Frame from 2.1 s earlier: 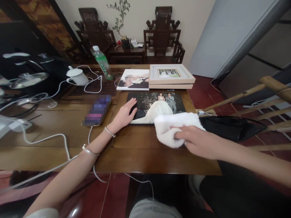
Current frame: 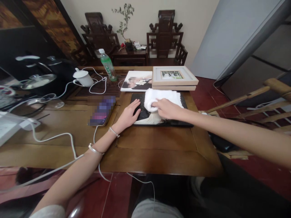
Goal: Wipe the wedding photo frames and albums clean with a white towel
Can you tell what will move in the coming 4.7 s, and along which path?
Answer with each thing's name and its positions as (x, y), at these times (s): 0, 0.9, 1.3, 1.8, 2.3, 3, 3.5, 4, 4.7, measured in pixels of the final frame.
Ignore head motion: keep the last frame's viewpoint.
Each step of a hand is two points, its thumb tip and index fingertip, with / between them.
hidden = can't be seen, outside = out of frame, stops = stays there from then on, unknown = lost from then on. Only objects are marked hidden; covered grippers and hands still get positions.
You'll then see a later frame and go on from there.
white towel: (161, 99) (156, 95) (149, 105) (162, 105) (142, 94) (175, 94) (179, 122) (174, 99) (178, 123)
left hand: (141, 109)/(142, 103) (141, 109)/(142, 103) (128, 100)/(135, 94) (141, 109)/(143, 102) stops
right hand: (161, 109)/(153, 110) (158, 100)/(153, 103) (149, 117)/(140, 120) (171, 113)/(164, 118) (138, 96)/(133, 98) (180, 100)/(173, 101) (189, 136)/(173, 137) (184, 105)/(180, 106) (191, 136)/(177, 140)

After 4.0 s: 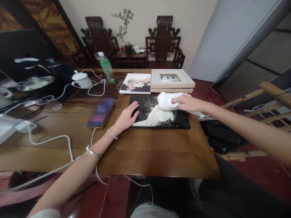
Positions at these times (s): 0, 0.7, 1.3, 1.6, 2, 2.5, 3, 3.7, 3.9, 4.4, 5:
white towel: (172, 101) (176, 125) (160, 99) (160, 100) (160, 126) (156, 98) (149, 117) (147, 95) (140, 95) (176, 95) (181, 122)
left hand: (140, 111)/(141, 105) (140, 111)/(141, 105) (140, 111)/(140, 105) (140, 111)/(140, 105) (140, 111)/(141, 105) (137, 107)/(139, 101) (128, 103)/(133, 96) (140, 112)/(142, 106) stops
right hand: (181, 107)/(178, 108) (188, 138)/(174, 142) (164, 103)/(159, 107) (161, 110)/(152, 112) (166, 140)/(155, 144) (156, 105)/(149, 108) (155, 128)/(146, 136) (144, 98)/(140, 101) (138, 97)/(134, 100) (181, 98)/(177, 98) (196, 132)/(191, 137)

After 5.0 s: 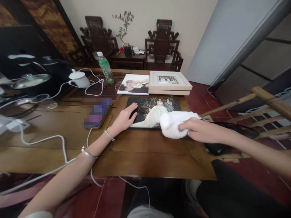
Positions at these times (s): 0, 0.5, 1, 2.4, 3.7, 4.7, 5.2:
white towel: (178, 124) (165, 99) (148, 97) (156, 99) (154, 89) (194, 102) (208, 65)
dark wedding photo plaque with white back and stand: (156, 113) (156, 113) (156, 113) (156, 113) (149, 102) (170, 92) (156, 114)
left hand: (138, 113)/(139, 106) (138, 113)/(139, 106) (138, 113)/(140, 106) (137, 110)/(139, 103) (129, 102)/(127, 99) (135, 107)/(139, 104) (128, 105)/(134, 106)
right hand: (193, 133)/(188, 138) (169, 103)/(165, 104) (149, 98)/(144, 99) (155, 106)/(148, 108) (156, 108)/(147, 102) (193, 80)/(202, 72) (202, 79)/(212, 58)

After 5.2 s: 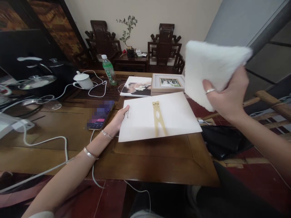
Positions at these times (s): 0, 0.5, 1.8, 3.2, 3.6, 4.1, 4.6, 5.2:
white towel: (211, 70) (176, 113) (175, 114) (176, 113) (180, 129) (173, 103) (182, 130) (172, 103)
left hand: (131, 107)/(136, 108) (130, 109)/(134, 109) (141, 119)/(138, 107) (140, 118)/(138, 109) (140, 117)/(138, 109) stops
right hand: (206, 83)/(216, 63) (176, 125)/(170, 127) (174, 125)/(165, 125) (181, 125)/(167, 124) (188, 144)/(172, 146) (176, 112)/(168, 113) (189, 144)/(175, 146) (177, 110)/(169, 112)

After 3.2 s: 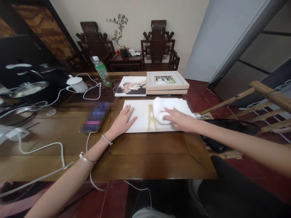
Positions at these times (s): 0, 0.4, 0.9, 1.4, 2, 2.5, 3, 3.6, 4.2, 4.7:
white towel: (171, 110) (176, 125) (168, 100) (178, 126) (167, 99) (177, 125) (168, 103) (179, 126) (169, 99) (179, 125)
right hand: (177, 121)/(163, 121) (185, 140)/(170, 143) (172, 108)/(164, 111) (186, 139)/(172, 142) (173, 106)/(165, 109) (185, 138)/(173, 142) (173, 113)/(165, 115) (187, 139)/(174, 143) (173, 107)/(166, 109) (191, 137)/(184, 142)

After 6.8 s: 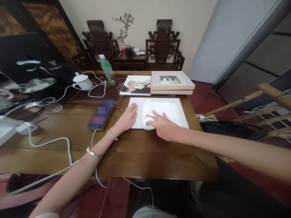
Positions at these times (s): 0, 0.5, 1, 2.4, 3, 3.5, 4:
white towel: (160, 114) (159, 108) (159, 112) (157, 122) (154, 111) (155, 110) (143, 114)
left hand: (137, 113)/(138, 106) (136, 113)/(138, 106) (137, 113)/(138, 106) (136, 113)/(139, 106) (136, 113)/(138, 106) (136, 113)/(138, 106) (122, 102)/(129, 97)
right hand: (161, 128)/(147, 127) (160, 119)/(148, 118) (160, 126)/(146, 124) (157, 136)/(143, 137) (152, 125)/(141, 122) (155, 121)/(143, 121) (140, 128)/(130, 128)

